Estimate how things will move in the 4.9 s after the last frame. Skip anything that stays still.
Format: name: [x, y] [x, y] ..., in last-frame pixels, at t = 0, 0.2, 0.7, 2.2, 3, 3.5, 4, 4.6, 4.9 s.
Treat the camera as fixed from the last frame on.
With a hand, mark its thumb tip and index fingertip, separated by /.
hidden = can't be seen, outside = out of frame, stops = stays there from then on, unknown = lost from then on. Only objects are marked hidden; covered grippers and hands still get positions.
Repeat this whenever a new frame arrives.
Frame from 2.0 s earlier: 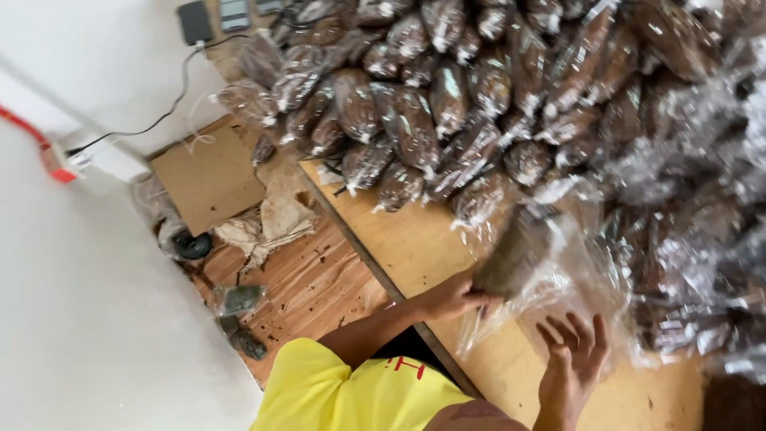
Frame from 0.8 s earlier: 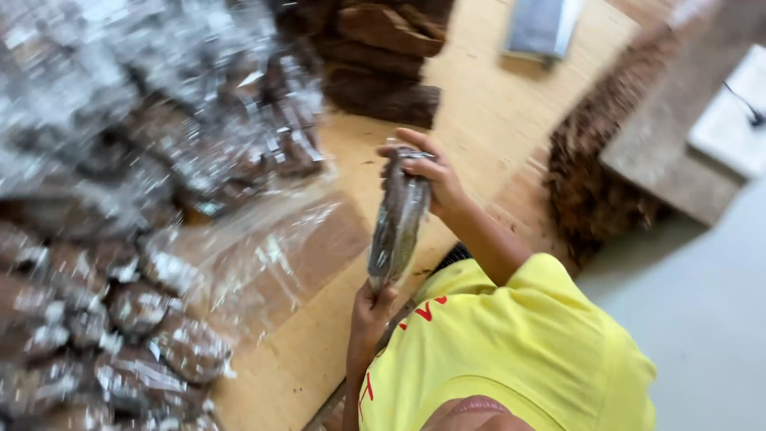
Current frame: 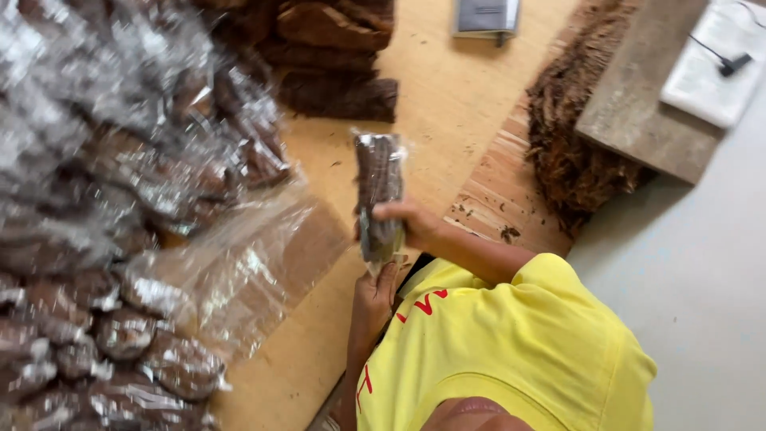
plastic-wrapped tobacco bundle: [379, 198] [380, 220] [363, 250] hidden hidden hidden hidden hidden hidden
clear plastic bag: [254, 273] [254, 273] [254, 273] [254, 273] [255, 279] [265, 274] [258, 285] [264, 281] [245, 290]
left hand: [394, 266]/[398, 297] [387, 281]/[388, 314] [366, 310]/[368, 325] outside [291, 259]/[274, 238] [277, 260]/[265, 240] [291, 262]/[268, 244] [251, 282]/[248, 287] [154, 374]/[149, 386]
right hand: [370, 211]/[357, 197] [380, 167]/[373, 141] [363, 196]/[347, 184] [356, 182]/[350, 183] [336, 257]/[324, 250] [335, 218]/[328, 217] [307, 249]/[312, 247] [312, 245]/[327, 240] [332, 201]/[348, 200]

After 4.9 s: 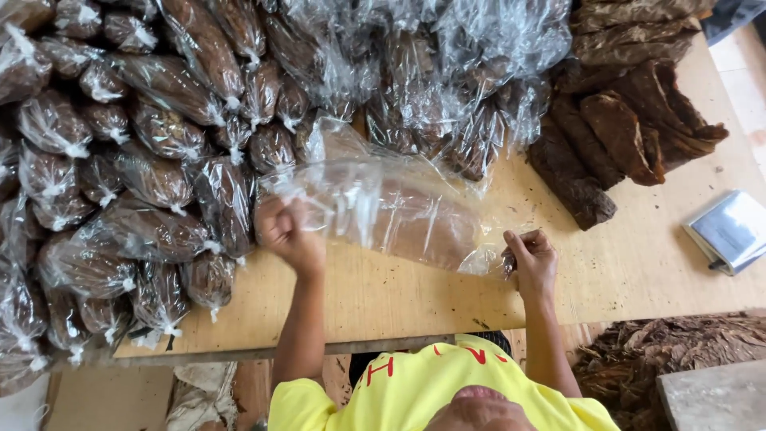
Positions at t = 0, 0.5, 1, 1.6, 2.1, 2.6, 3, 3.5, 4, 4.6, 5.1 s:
left hand: [303, 200]/[294, 203] [435, 236]/[441, 232] [458, 258]/[473, 233] [441, 249]/[434, 211] [439, 244]/[426, 201] [416, 326]/[434, 315] [426, 327]/[442, 314] [458, 255]/[461, 232] [398, 202]/[394, 204] [413, 206]/[408, 204] [436, 228]/[426, 214]
right hand: [505, 231]/[513, 242] [496, 237]/[530, 220] [455, 249]/[457, 250] [474, 247]/[475, 241] [523, 255]/[528, 244] [542, 253]/[542, 247] [540, 255]/[537, 251] [535, 259]/[533, 255] [477, 217]/[473, 216] [449, 203]/[448, 202] [423, 218]/[433, 221]

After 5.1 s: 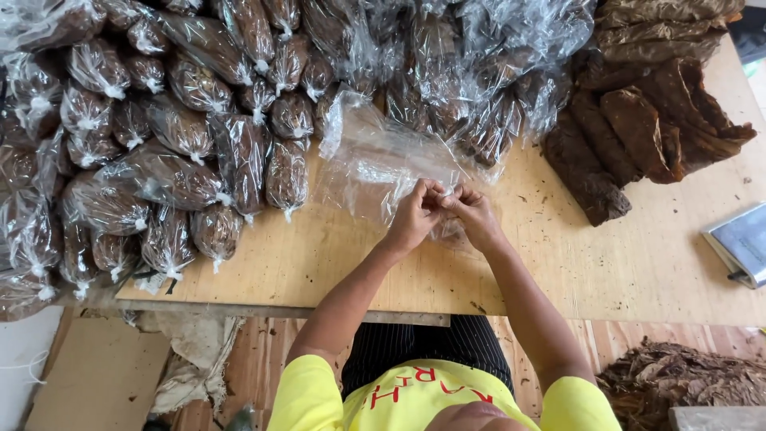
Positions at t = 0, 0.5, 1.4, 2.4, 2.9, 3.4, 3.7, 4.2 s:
clear plastic bag: [395, 186] [404, 188] [427, 190] [480, 224] [454, 192] [430, 170] stops
rolled brown tobacco leaves: [586, 174] [586, 174] [586, 174] [586, 174] [586, 174] [586, 174] [579, 195] [587, 182]
left hand: [452, 207]/[443, 191] [404, 187]/[415, 176] [466, 239]/[490, 224] [472, 192]/[466, 172] [401, 145]/[403, 147] [363, 116]/[334, 104] [408, 143]/[385, 115] [451, 191]/[451, 170]
right hand: [440, 195]/[450, 200] [452, 194]/[461, 192] [469, 198]/[455, 178] [481, 193]/[507, 152] [505, 196]/[508, 165] [571, 205]/[601, 171] [594, 218]/[597, 193] [580, 208]/[620, 178]

